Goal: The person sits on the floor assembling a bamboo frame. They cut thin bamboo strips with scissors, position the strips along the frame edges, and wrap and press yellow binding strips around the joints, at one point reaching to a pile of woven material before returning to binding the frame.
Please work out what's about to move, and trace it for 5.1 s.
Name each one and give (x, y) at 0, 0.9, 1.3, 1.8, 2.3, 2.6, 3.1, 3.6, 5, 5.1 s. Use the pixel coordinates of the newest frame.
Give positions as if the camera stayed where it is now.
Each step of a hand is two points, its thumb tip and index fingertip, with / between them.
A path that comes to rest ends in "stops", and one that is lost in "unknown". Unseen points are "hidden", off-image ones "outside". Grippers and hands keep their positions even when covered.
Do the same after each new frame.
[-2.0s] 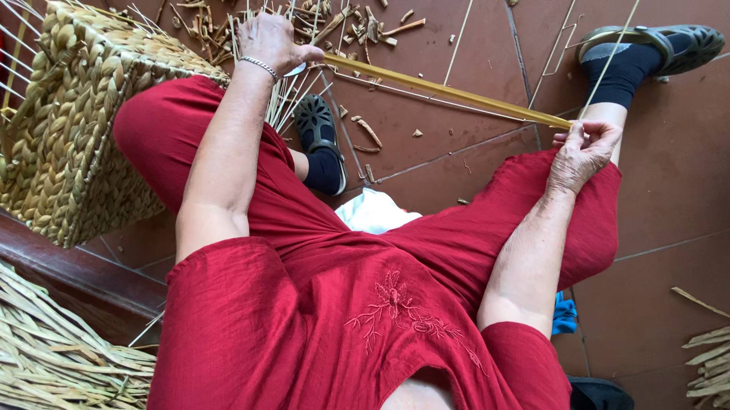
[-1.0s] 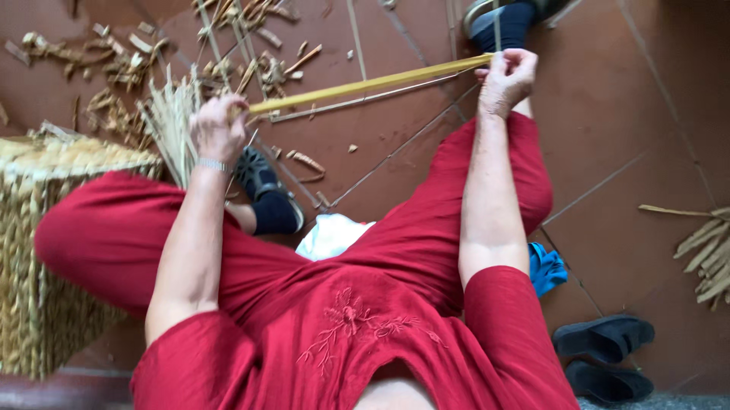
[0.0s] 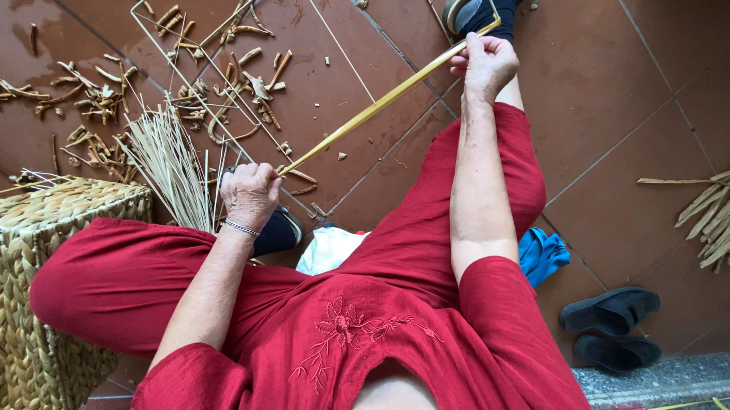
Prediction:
rectangular basket frame: (325, 63) (320, 67) (325, 60) (322, 52) (320, 53) (311, 58) (335, 73) (336, 75) (289, 86) (288, 84)
roll of yellow tape: (230, 175) hidden hidden hidden hidden hidden hidden hidden (274, 217) (253, 206)
left hand: (282, 181)/(272, 180) (280, 175)/(270, 175) (279, 174)/(269, 175) (278, 177)/(268, 177) (276, 179)/(265, 181) (275, 175)/(266, 177) (283, 167)/(273, 168) (285, 170)/(277, 169) (301, 166)/(299, 146) (331, 145)/(328, 125)
right hand: (472, 27)/(476, 36) (420, 54)/(418, 59) (422, 52)/(418, 67) (509, 1)/(510, 5) (499, 6)/(492, 16) (504, 11)/(508, 23) (370, 107)/(369, 103) (370, 107)/(375, 101) (446, 250)/(465, 248) (448, 248)/(464, 246)

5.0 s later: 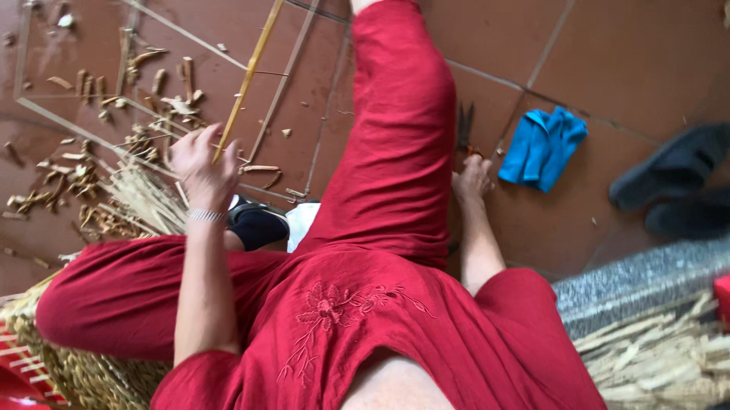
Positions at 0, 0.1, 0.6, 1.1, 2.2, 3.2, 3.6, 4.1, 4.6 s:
rectangular basket frame: (171, 74) (168, 73) (161, 60) (137, 54) (119, 33) (177, 43) (162, 37) (154, 32) (200, 42)
roll of yellow tape: (232, 205) (204, 203) (182, 197) (94, 202) (91, 205) (194, 192) (186, 191) (189, 192) (196, 188)
scissors with amber handles: (465, 139) (465, 139) (460, 91) outside outside (483, 4) (470, 6) outside hidden
left hand: (234, 147)/(218, 128) (251, 113)/(234, 95) (243, 55)/(231, 47) (171, 60)/(166, 58) (163, 65)/(164, 66) (257, 63)/(252, 60) (274, 20)/(269, 1) outside outside
right hand: (449, 168)/(467, 157) (451, 166)/(466, 156) (473, 127)/(484, 118) outside outside (468, 58)/(485, 58) outside outside outside

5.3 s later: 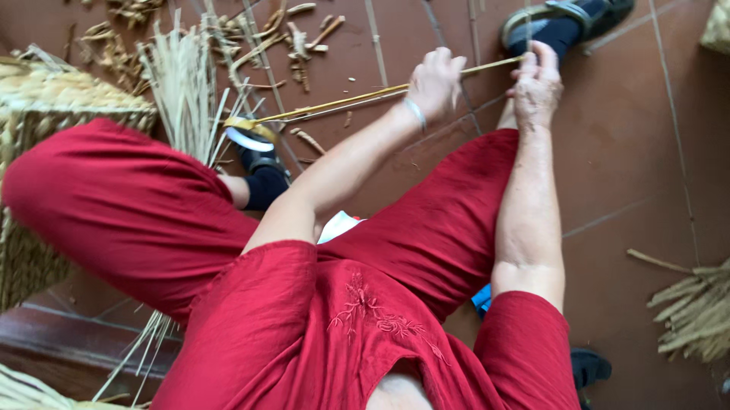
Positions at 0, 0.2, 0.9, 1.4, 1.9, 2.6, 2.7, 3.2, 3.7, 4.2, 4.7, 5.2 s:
rectangular basket frame: (365, 55) (375, 55) (378, 38) (352, 26) (313, 32) (311, 54) (312, 50) (315, 60) (322, 65) (340, 66) (354, 73) (345, 70)
roll of yellow tape: (250, 133) (249, 132) (247, 127) (313, 183) (390, 137) (391, 145) (377, 137) (366, 145) (363, 138) (388, 132) (315, 134) (235, 131)
left hand: (462, 83)/(460, 69) (406, 125)/(414, 98) (323, 106)/(321, 107) (357, 131)/(356, 133) (419, 59)/(423, 49) (379, 159)/(375, 148) (376, 163)/(374, 155) (379, 174)/(369, 174) (380, 165)/(361, 161) (400, 132)/(384, 125) (317, 124)/(314, 132) (256, 123)/(246, 124)
right hand: (527, 54)/(528, 43) (514, 60)/(527, 44) (338, 99)/(346, 100) (351, 123)/(370, 119) (421, 81)/(421, 73) (399, 92)/(402, 89) (405, 77)/(410, 70) (414, 48)/(411, 66) (405, 108)/(398, 118) (417, 131)/(423, 127) (427, 127)/(433, 125) (433, 123)/(438, 121)

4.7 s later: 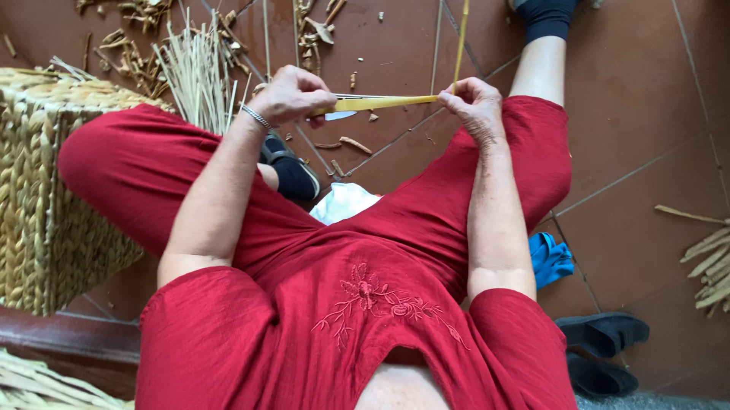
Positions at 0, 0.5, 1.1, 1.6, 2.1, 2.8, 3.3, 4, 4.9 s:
rectangular basket frame: (365, 48) (356, 47) (357, 49) (361, 58) (363, 58) outside outside outside (371, 7)
roll of yellow tape: (333, 109) (254, 117) hidden hidden (283, 78) (280, 76) (276, 78) outside (372, 67)
left hand: (335, 99)/(332, 109) (274, 106)/(264, 109) (280, 87)/(254, 74) (285, 96)/(284, 94) (332, 96)/(330, 94) (340, 88)/(333, 90) (352, 82)/(342, 79) (403, 5)/(390, 10) (423, 79)/(422, 42)
right hand: (442, 95)/(448, 92) (448, 90)/(453, 87) (449, 91)/(457, 83) (408, 100)/(402, 90) (374, 99)/(377, 99) (414, 96)/(429, 94) (426, 95)/(433, 90) (485, 6)/(493, 5) (447, 67)/(446, 53)

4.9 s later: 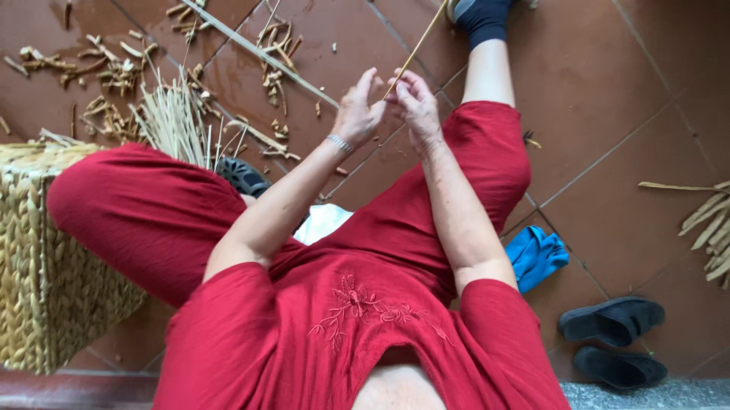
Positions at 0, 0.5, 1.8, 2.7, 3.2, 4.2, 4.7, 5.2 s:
rectangular basket frame: (319, 40) (328, 63) (289, 29) (333, 20) outside outside outside outside
roll of yellow tape: (332, 93) (362, 119) (385, 83) (230, 65) (193, 53) hidden hidden hidden
left hand: (379, 96)/(371, 64) (377, 149)/(366, 126) (377, 75)/(360, 77) (229, 45)/(226, 59) (206, 40)/(193, 46) (214, 30)/(205, 21) (213, 17)/(220, 13) (215, 9)/(214, 7)
right hand: (400, 82)/(398, 70) (389, 78)/(389, 70) (407, 77)/(408, 66) (454, 41)/(454, 36) (479, 30)/(479, 25) (479, 28)/(479, 22) (473, 20)/(476, 9) outside

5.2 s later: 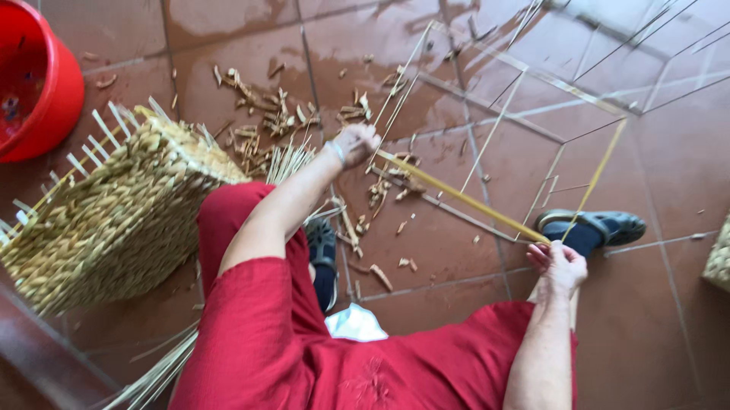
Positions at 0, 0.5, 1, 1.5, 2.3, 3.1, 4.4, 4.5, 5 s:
rectangular basket frame: (496, 131) (480, 154) (465, 166) (462, 169) (444, 202) (457, 197) (465, 193) (459, 195) (434, 199)
left hand: (372, 143)/(373, 141) (370, 210)/(370, 207) (373, 242)/(372, 240) (375, 250)/(373, 246) (419, 301)/(413, 298) (422, 299)/(414, 294) (430, 300)/(420, 297) (432, 299)/(419, 296) (433, 294)/(421, 289)
right hand: (555, 238)/(559, 242) (570, 225)/(575, 233) (505, 223)/(524, 222) (501, 210)/(508, 203) (526, 234)/(528, 248) (543, 231)/(536, 235) (600, 203)/(583, 209) (584, 213)/(570, 216) (519, 258)/(495, 251)

